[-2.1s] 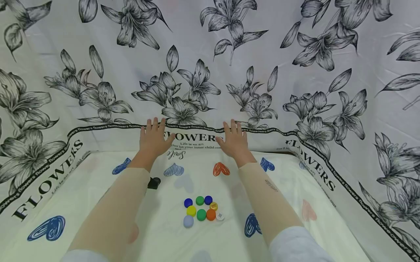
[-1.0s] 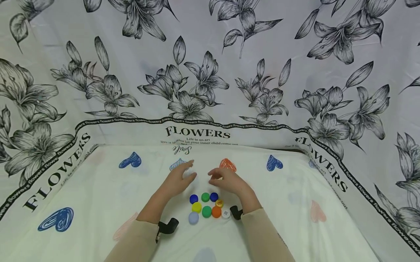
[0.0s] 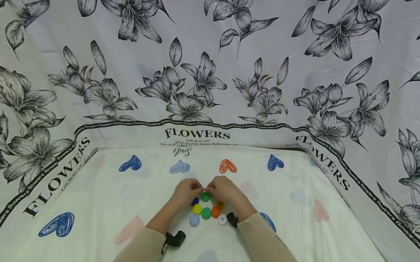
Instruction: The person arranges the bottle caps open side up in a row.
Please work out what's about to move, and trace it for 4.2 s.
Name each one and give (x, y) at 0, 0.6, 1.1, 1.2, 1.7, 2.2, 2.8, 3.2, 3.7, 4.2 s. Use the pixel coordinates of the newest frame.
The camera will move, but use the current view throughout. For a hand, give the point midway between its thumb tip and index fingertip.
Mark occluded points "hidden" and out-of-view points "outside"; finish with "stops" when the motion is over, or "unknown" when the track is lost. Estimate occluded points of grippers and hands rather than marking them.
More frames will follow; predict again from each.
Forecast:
dark blue bottle cap: hidden hidden (219, 193) (215, 191) (212, 185) (213, 184) (212, 182) (215, 189) (213, 190) hidden
left hand: (198, 191) (200, 196) (206, 192) (208, 193) (208, 188) (209, 187) (207, 183) (208, 192) (195, 189) (187, 203)
right hand: (201, 192) (211, 196) (215, 196) (211, 195) (208, 191) (209, 184) (209, 183) (212, 190) (211, 190) (192, 200)

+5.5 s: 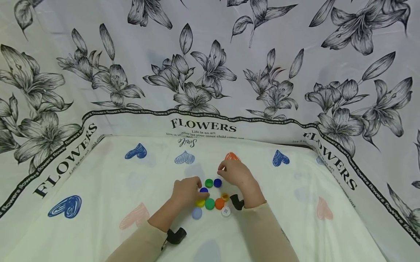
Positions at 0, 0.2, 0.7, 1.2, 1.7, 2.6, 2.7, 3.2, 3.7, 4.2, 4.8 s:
dark blue bottle cap: (204, 191) (201, 187) (197, 182) stops
golden yellow bottle cap: (225, 196) (225, 196) (225, 196) (224, 196) (226, 193) (228, 184) stops
orange bottle cap: (219, 204) (219, 204) (219, 204) (219, 204) (219, 204) (219, 204) (219, 204) (219, 204) (219, 204) (219, 200) (221, 178)
left hand: (200, 194) (198, 192) (190, 179) (198, 183) (221, 201) (221, 184) (219, 182) (196, 173) (212, 210) (211, 205) (216, 181)
right hand: (214, 174) (215, 173) (220, 178) (222, 201) (222, 201) (226, 185) (225, 185) (224, 184) (218, 211) (218, 207) (216, 184)

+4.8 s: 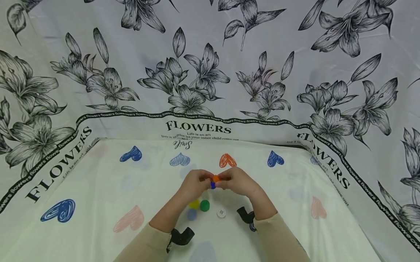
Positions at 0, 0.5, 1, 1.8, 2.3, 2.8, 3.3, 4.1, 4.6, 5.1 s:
orange bottle cap: (215, 179) (221, 175) (227, 187) (231, 182) stops
bright yellow bottle cap: (194, 205) (194, 205) (194, 205) (194, 205) (194, 205) (191, 203) (191, 197) stops
left hand: (211, 182) (213, 179) (218, 191) (221, 193) (186, 204) (187, 206) (185, 196) (195, 208) (198, 203) (195, 202)
right hand: (211, 185) (219, 178) (225, 188) (230, 183) (196, 199) (191, 207) (191, 195) (205, 211) (204, 205) (202, 195)

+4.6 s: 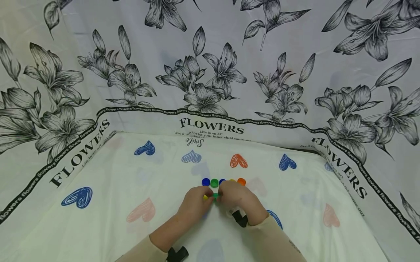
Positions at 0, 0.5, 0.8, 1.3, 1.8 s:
pale blue bottle cap: hidden hidden (204, 213) (213, 207) (217, 196)
left hand: (209, 201) (206, 199) (201, 214) (208, 211) (216, 198)
right hand: (214, 203) (213, 193) (223, 206) (228, 205) (229, 213)

